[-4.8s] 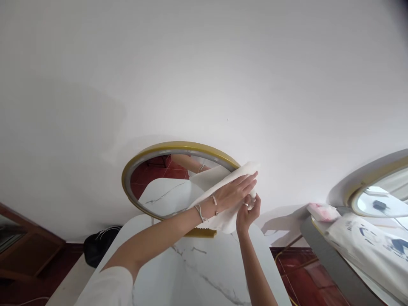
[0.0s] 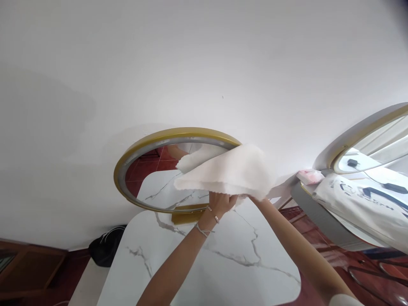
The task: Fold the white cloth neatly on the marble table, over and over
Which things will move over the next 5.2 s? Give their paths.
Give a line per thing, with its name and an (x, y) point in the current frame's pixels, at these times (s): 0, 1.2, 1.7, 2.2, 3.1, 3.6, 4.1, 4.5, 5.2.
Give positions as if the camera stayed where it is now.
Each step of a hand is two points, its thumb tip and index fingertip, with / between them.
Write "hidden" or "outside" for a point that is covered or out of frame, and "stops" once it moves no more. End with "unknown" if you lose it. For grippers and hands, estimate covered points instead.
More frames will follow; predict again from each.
white cloth with scalloped edges: hidden (242, 165) (262, 241) (254, 255) (273, 293) (295, 290) (308, 290) (305, 290) (291, 233)

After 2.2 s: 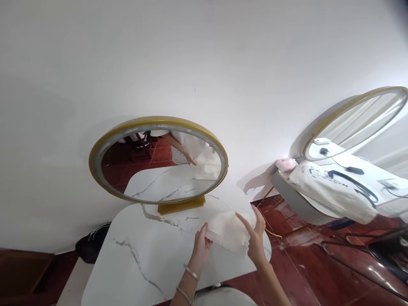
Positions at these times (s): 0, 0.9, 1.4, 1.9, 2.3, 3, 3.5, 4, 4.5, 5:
white cloth with scalloped edges: (228, 231) (237, 257) (254, 252) (264, 250) (262, 251) (252, 206) (238, 252) (233, 241) (232, 242) (233, 239)
left hand: (209, 222)/(208, 226) (230, 230)/(228, 231) (246, 217)/(240, 223) (255, 216)/(254, 219) (251, 214)/(251, 217) (211, 223)/(205, 216) (191, 255)/(183, 254) (201, 206)/(199, 203) (219, 221)/(217, 210) (225, 222)/(225, 209)
right hand: (241, 232)/(232, 220) (236, 221)/(235, 226) (257, 215)/(251, 221) (257, 210)/(253, 215) (256, 212)/(250, 214) (292, 176)/(289, 176) (314, 245)/(305, 239) (258, 198)/(256, 194) (236, 223)/(236, 212) (239, 223)/(238, 211)

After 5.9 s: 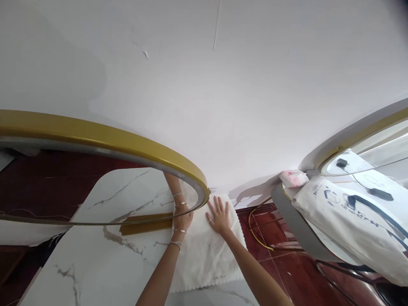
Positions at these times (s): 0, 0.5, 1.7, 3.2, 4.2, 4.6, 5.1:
white cloth with scalloped edges: (205, 242) (208, 261) (212, 293) (172, 296) (170, 295) (119, 299) (141, 282)
left hand: (190, 207)/(186, 204) (197, 232)/(200, 218) outside/(202, 286) (161, 256)/(158, 239) (171, 268)/(177, 249) (113, 273)/(117, 255) (144, 249)/(146, 230)
right hand: (208, 212)/(208, 200) (212, 245)/(211, 228) (222, 285)/(227, 263) (178, 273)/(182, 250) outside/(158, 295) outside (151, 244)/(152, 227)

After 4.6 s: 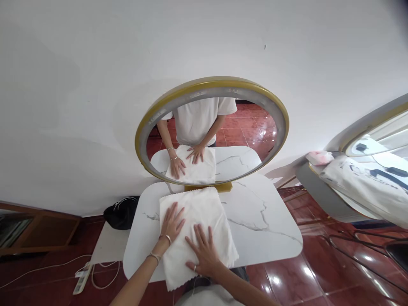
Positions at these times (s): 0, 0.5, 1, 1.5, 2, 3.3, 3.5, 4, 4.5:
white cloth with scalloped edges: (196, 234) (208, 225) (203, 232) (173, 217) (163, 222) (167, 249) (173, 245) (236, 231) (262, 223)
left hand: (184, 219)/(186, 207) (204, 205)/(203, 191) (196, 213)/(193, 199) (166, 197)/(164, 187) (149, 206)/(150, 198) (149, 261)/(147, 245) (157, 250)/(156, 236) (220, 226)/(222, 212) (240, 200)/(237, 196)
right hand: (188, 266)/(187, 238) (208, 202)/(208, 189) (203, 213)/(204, 199) (172, 197)/(177, 186) (161, 206)/(161, 200) (163, 285)/(161, 254) (171, 270)/(168, 245) (233, 244)/(231, 225) (272, 208)/(267, 199)

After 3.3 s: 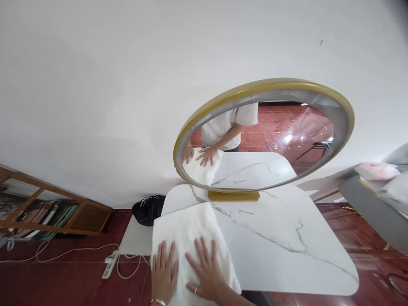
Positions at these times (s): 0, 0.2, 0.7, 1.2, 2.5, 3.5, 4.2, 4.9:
white cloth with scalloped edges: (191, 253) (197, 250) (268, 247) (299, 244) (293, 239) (283, 215) (295, 236) (322, 211)
left hand: (174, 262)/(174, 245) (182, 252)/(182, 237) (247, 239)/(250, 223) (270, 212)/(266, 207) (253, 197)/(254, 196) (271, 188)/(266, 182) (263, 199)/(253, 193) (330, 179)/(337, 180)
right hand: (188, 290)/(186, 257) (196, 276)/(193, 249) (264, 262)/(261, 239) (312, 227)/(305, 216) (301, 196)/(296, 193) (278, 196)/(277, 184) (292, 223)/(290, 207) (338, 207)/(338, 211)

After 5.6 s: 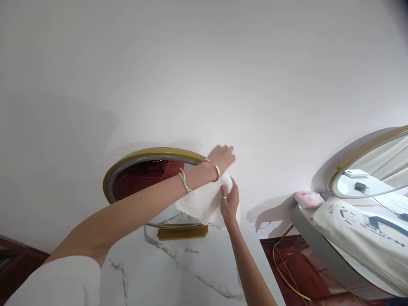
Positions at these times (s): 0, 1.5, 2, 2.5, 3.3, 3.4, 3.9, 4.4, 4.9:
white cloth with scalloped edges: (205, 197) (153, 197) (151, 208) (150, 218) (142, 209) (135, 200) (152, 218) (164, 227) (159, 216)
left hand: (227, 162)/(227, 163) (131, 213)/(123, 204) unknown
right hand: (224, 187)/(230, 177) (138, 211)/(120, 207) unknown

